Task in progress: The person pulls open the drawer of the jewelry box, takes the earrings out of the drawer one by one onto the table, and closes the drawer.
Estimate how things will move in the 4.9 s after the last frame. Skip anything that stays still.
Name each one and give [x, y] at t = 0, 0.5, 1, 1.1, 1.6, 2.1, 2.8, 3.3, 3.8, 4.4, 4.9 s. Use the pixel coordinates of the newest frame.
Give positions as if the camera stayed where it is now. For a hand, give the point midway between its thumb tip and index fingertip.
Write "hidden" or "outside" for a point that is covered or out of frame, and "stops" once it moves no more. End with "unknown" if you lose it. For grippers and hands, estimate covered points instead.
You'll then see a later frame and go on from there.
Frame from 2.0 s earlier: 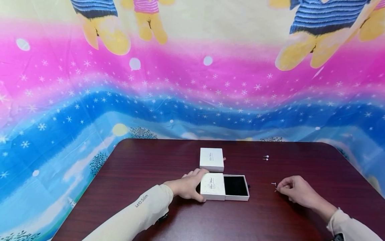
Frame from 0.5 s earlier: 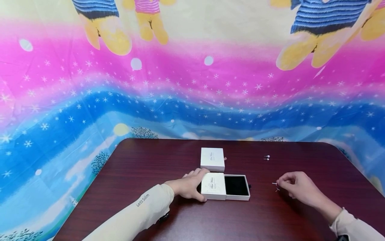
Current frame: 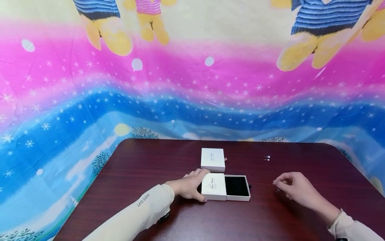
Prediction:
right hand: [276, 184] [272, 185] [266, 189] [265, 189] [259, 190] [255, 190] [253, 189] [252, 189] [251, 188] [250, 191] [250, 192]

